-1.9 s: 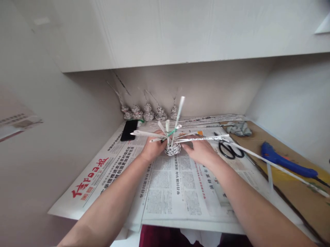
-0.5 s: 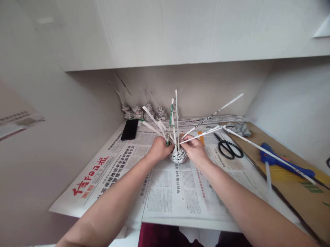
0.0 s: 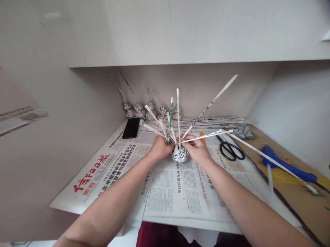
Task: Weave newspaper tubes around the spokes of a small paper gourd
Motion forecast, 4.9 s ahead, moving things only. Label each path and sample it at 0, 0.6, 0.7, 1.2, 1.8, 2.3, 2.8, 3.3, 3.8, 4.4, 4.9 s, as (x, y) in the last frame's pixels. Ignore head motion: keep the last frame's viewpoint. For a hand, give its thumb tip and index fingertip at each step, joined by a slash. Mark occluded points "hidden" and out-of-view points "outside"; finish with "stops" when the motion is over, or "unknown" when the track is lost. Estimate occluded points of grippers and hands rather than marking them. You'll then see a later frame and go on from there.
right hand: (180, 140)/(181, 143) (211, 119)/(213, 119) (213, 117)/(212, 122) (183, 144)/(184, 146) (181, 145)/(178, 143) (179, 147)/(179, 146) (181, 148)/(177, 146) (179, 149)/(178, 148) (180, 141)/(182, 139) (181, 139)/(183, 138) (182, 140)/(184, 141)

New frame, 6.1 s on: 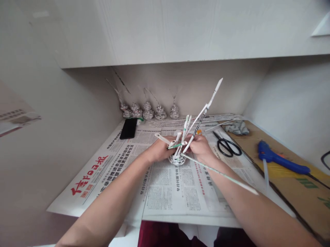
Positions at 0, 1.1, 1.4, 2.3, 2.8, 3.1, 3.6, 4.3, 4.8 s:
unfinished woven paper gourd with long spokes: (177, 156) (182, 158) (181, 157) (179, 154) (178, 154) (178, 152) (174, 147) stops
left hand: (179, 149)/(182, 152) (180, 149)/(183, 151) (180, 148)/(179, 143) (176, 144)/(173, 141) (181, 145)/(177, 143) (177, 143)/(175, 142) (171, 139)/(172, 139) (172, 141)/(174, 141) (170, 140)/(172, 139)

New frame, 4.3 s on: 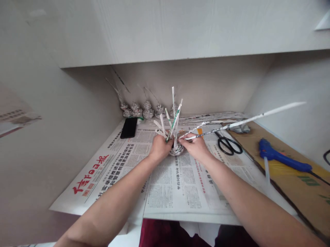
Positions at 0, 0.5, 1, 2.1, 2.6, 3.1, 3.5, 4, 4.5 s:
left hand: (172, 140)/(174, 140) (170, 138)/(172, 138) (173, 141)/(173, 139) (176, 143)/(180, 142) (175, 145)/(180, 144) (174, 147)/(180, 148) (175, 145)/(178, 142) stops
right hand: (179, 139)/(179, 141) (181, 138)/(183, 141) (177, 141)/(177, 138) (181, 132)/(184, 139) (179, 138)/(182, 142) (180, 138)/(179, 140) (179, 136)/(182, 140) (177, 139)/(177, 141) (177, 139)/(177, 141)

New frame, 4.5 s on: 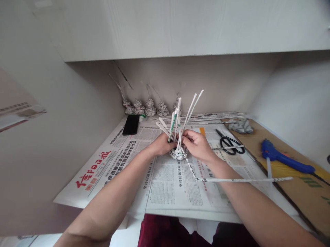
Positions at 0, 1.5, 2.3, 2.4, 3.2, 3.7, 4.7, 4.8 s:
left hand: (178, 144)/(183, 141) (180, 142)/(183, 142) (174, 137)/(176, 137) (174, 137)/(176, 137) (173, 139)/(175, 137) (173, 139)/(176, 138) (178, 139)/(179, 137) (178, 139)/(179, 136)
right hand: (181, 137)/(180, 139) (183, 132)/(184, 132) (179, 139)/(177, 136) (180, 140)/(178, 137) (179, 137)/(180, 137) (181, 132)/(186, 145) (183, 134)/(185, 134) (184, 132)/(186, 131)

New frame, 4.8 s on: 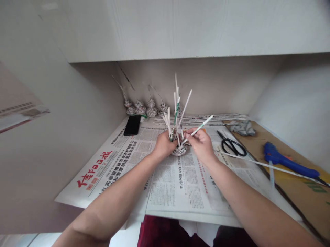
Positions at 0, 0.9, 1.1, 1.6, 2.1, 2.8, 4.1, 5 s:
unfinished woven paper gourd with long spokes: (179, 148) (179, 151) (180, 152) (182, 155) (182, 155) (180, 153) (175, 145) (177, 147)
left hand: (180, 140)/(180, 137) (180, 146)/(183, 143) (180, 147)/(183, 146) (181, 149)/(187, 148) (183, 146)/(187, 143) (185, 144)/(183, 140) (175, 133)/(173, 136) (173, 146)/(178, 138)
right hand: (185, 134)/(188, 132) (185, 136)/(188, 142) (185, 137)/(187, 141) (185, 140)/(187, 142) (185, 137)/(185, 142) (183, 134)/(182, 138) (180, 141)/(178, 139) (181, 138)/(179, 140)

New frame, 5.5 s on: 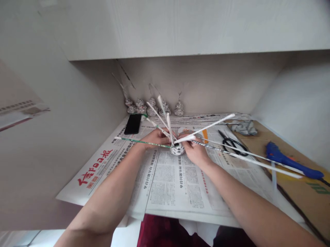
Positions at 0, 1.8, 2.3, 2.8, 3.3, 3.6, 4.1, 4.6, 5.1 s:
right hand: (182, 139)/(178, 139) (180, 140)/(177, 141) (181, 140)/(179, 141) (183, 138)/(182, 138) (182, 135)/(182, 135) (183, 135)/(184, 136) (181, 138)/(182, 139) (187, 131)/(186, 138) (184, 135)/(184, 139)

